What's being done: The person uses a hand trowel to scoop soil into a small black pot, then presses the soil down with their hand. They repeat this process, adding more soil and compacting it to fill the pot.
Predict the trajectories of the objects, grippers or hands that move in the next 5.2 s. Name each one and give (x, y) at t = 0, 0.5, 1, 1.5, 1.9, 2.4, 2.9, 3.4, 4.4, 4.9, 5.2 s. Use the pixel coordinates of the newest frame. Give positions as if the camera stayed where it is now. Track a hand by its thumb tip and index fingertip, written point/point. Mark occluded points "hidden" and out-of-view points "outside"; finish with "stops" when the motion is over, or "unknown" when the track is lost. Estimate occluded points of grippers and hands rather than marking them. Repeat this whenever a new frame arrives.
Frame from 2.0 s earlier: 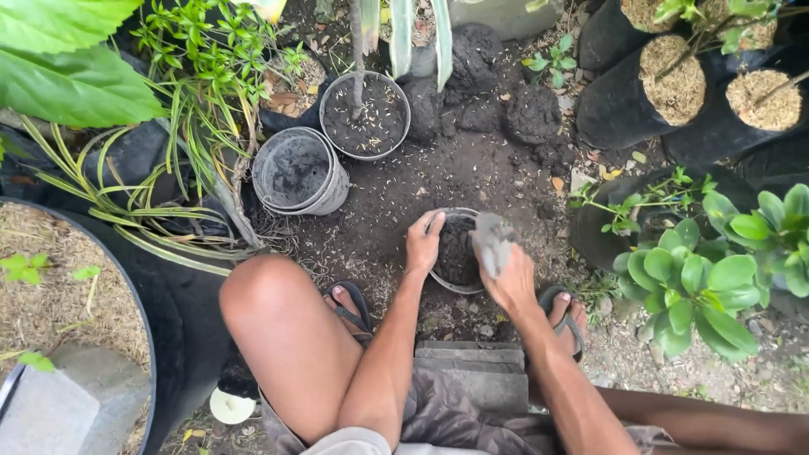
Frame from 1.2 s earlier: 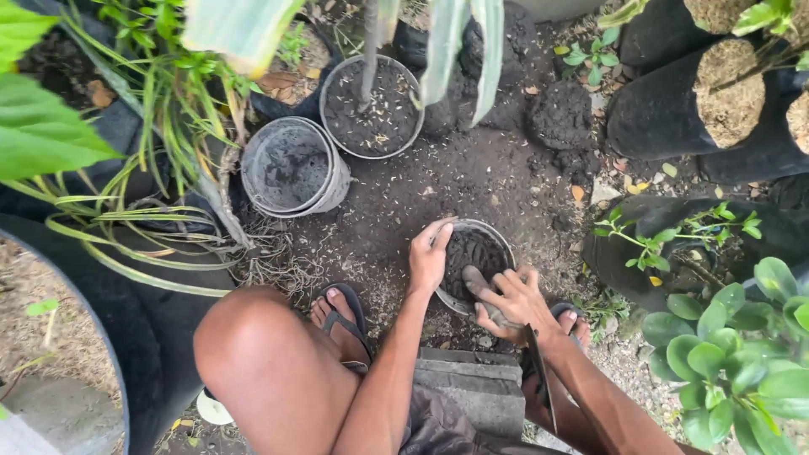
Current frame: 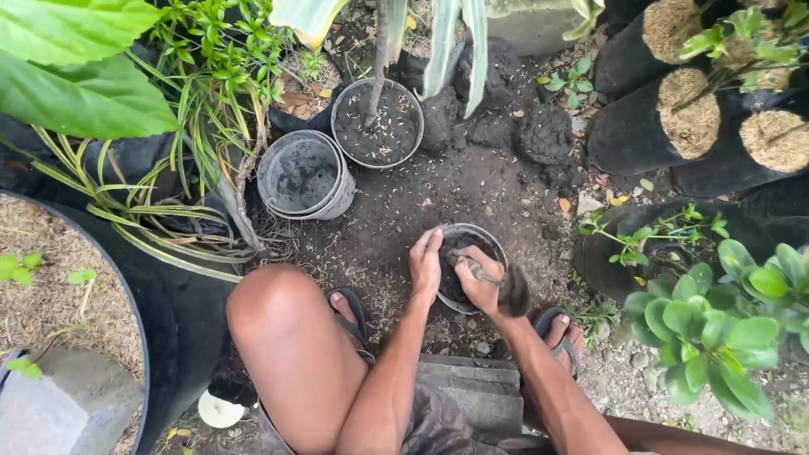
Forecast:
metal hand trowel: (499, 283) (520, 253) (490, 273) (461, 280) (509, 250) (521, 250) (515, 251) (511, 236) (514, 264) (489, 307) (513, 281)
right hand: (456, 259)/(450, 251) (472, 237)/(462, 238) (451, 256)/(448, 253) (434, 252)/(437, 250) (460, 240)/(451, 246) (474, 234)/(458, 240) (465, 248)/(455, 252) (456, 232)/(456, 249) (474, 257)/(473, 249) (456, 296)/(454, 292) (464, 270)/(463, 264)

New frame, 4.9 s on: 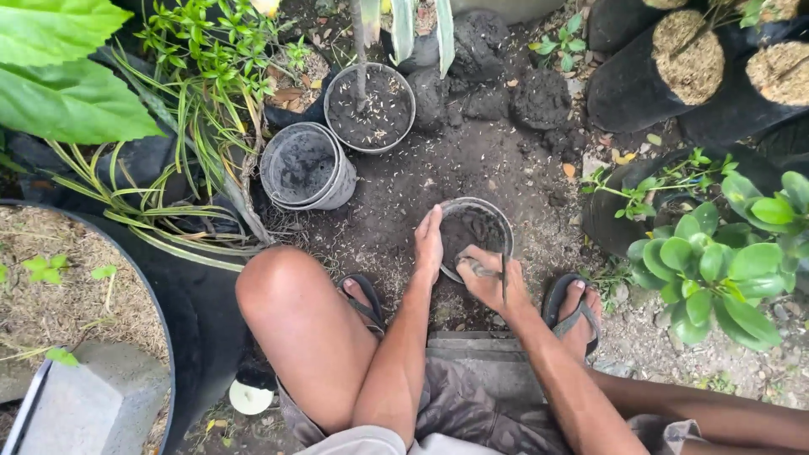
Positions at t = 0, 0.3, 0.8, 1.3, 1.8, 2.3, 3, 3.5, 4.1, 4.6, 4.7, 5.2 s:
metal hand trowel: (498, 272) (521, 245) (523, 234) (516, 269) (476, 305) (499, 267) (480, 177) (526, 217) (560, 229) (540, 252) (533, 254) (550, 257)
small black pot of soil: (471, 239) (469, 236) (470, 234) (470, 235) (473, 234) (471, 235) (467, 233) (467, 239) (468, 230) (472, 225) stops
left hand: (439, 209)/(446, 206) (440, 204)/(445, 202) (438, 205)/(444, 202) (439, 201)/(445, 198) (440, 206)/(444, 203) (440, 206)/(445, 204) (440, 206)/(446, 203) (440, 208)/(449, 204) (446, 239)/(426, 226) (451, 202)/(443, 184) (441, 204)/(447, 191) (446, 211)/(438, 199)
right hand: (463, 264)/(461, 261) (470, 239)/(469, 233) (460, 234)/(455, 235) (470, 253)/(474, 253) (448, 268)/(452, 269) (468, 258)/(462, 257) (448, 217)/(473, 231) (473, 227)/(474, 231) (503, 206)/(488, 211) (495, 229)/(482, 219) (500, 217)/(487, 213) (497, 219)/(485, 217)

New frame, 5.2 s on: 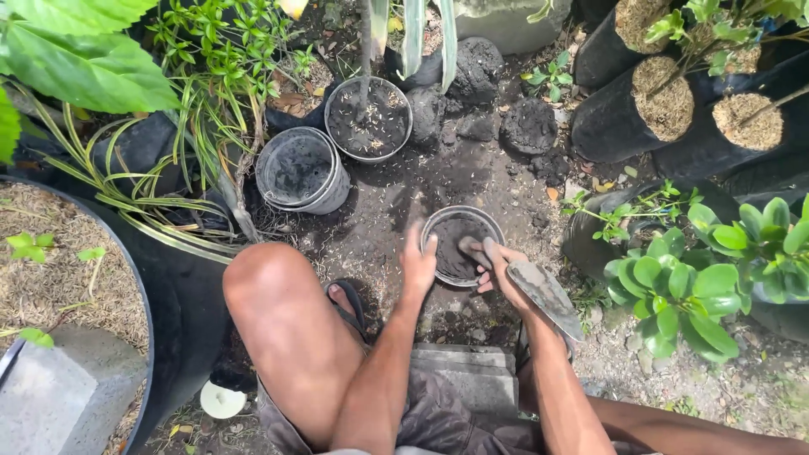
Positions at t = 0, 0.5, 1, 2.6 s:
metal hand trowel: (530, 286) (511, 283) (441, 297) (510, 272)
small black pot of soil: (461, 246) (455, 272) (465, 268) (462, 270)
left hand: (435, 235)/(428, 223) (437, 238)/(451, 230) stops
right hand: (483, 246)/(472, 243) (471, 259)/(466, 255) (431, 272)/(435, 263) (481, 256)/(466, 247)

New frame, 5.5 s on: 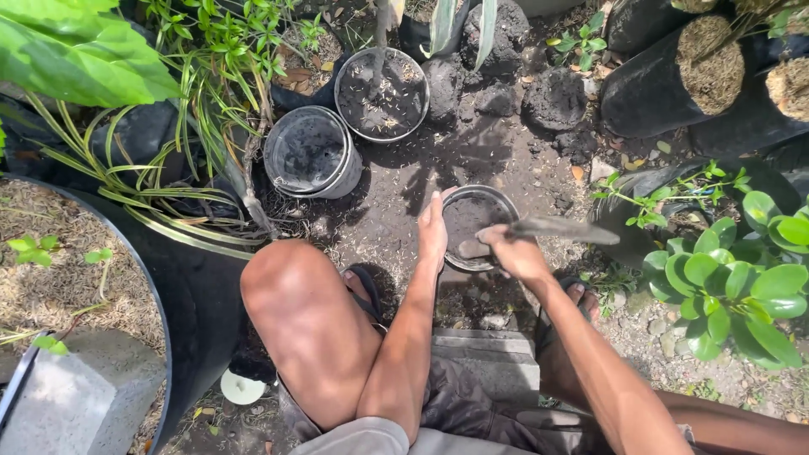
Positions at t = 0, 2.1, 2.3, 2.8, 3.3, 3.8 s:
metal hand trowel: (541, 229) (551, 259) (581, 216) (555, 241) (536, 254) (527, 247)
right hand: (499, 226)/(497, 231) (506, 231)/(510, 231) (515, 212)/(520, 218) (537, 216)/(532, 214) (505, 242)/(493, 236) (479, 235)/(480, 238)

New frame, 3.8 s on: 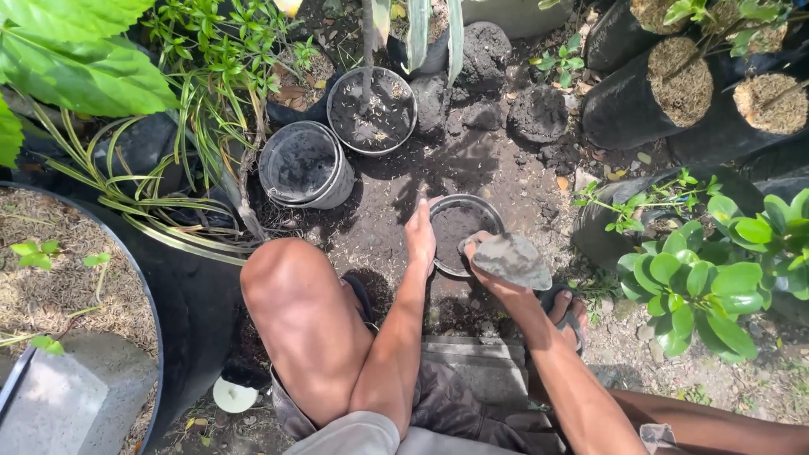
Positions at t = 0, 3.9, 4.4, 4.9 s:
metal hand trowel: (506, 259) (503, 233) (492, 250) (489, 257)
left hand: (418, 213)/(436, 210) (442, 236)/(432, 226) (438, 233)/(435, 227) (422, 207)/(438, 206)
right hand: (460, 248)/(461, 252) (495, 218)/(496, 224) (455, 234)/(458, 234) (445, 240)/(454, 250)

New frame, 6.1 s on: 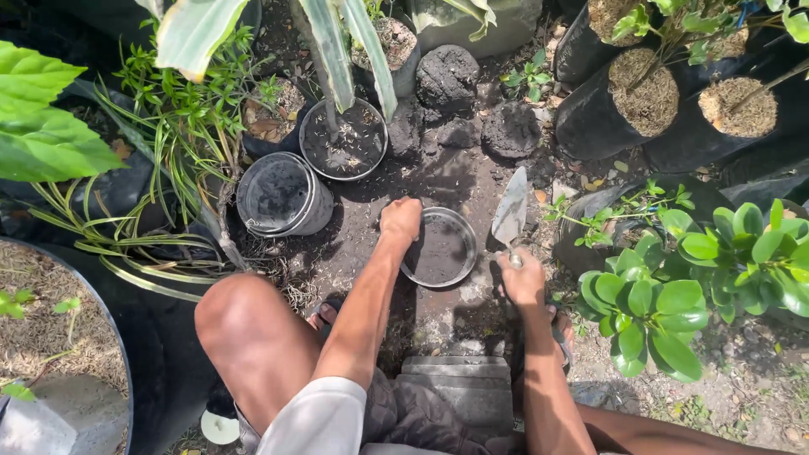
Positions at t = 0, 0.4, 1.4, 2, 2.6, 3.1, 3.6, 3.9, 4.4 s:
metal hand trowel: (509, 222) (492, 223) (474, 214) stops
small black pot of soil: (439, 248) (444, 254) (433, 273) (441, 271) (445, 255) stops
pinch of rice husks: hidden hidden (637, 115) (613, 121) (461, 254) (457, 251) (470, 259) (470, 266) (439, 258)
left hand: (412, 230)/(414, 221) (419, 235)/(415, 227) (413, 244)/(413, 239) (418, 242)/(418, 240) (408, 225)/(419, 220) (407, 221)/(416, 226) stops
right hand: (508, 253)/(509, 263) (489, 260)/(490, 258) (635, 108)/(644, 110) (611, 129)/(610, 133) (461, 251)/(469, 235) (463, 258)/(451, 247) (478, 266)/(470, 255) (482, 269)/(469, 257) (488, 269)/(469, 253)

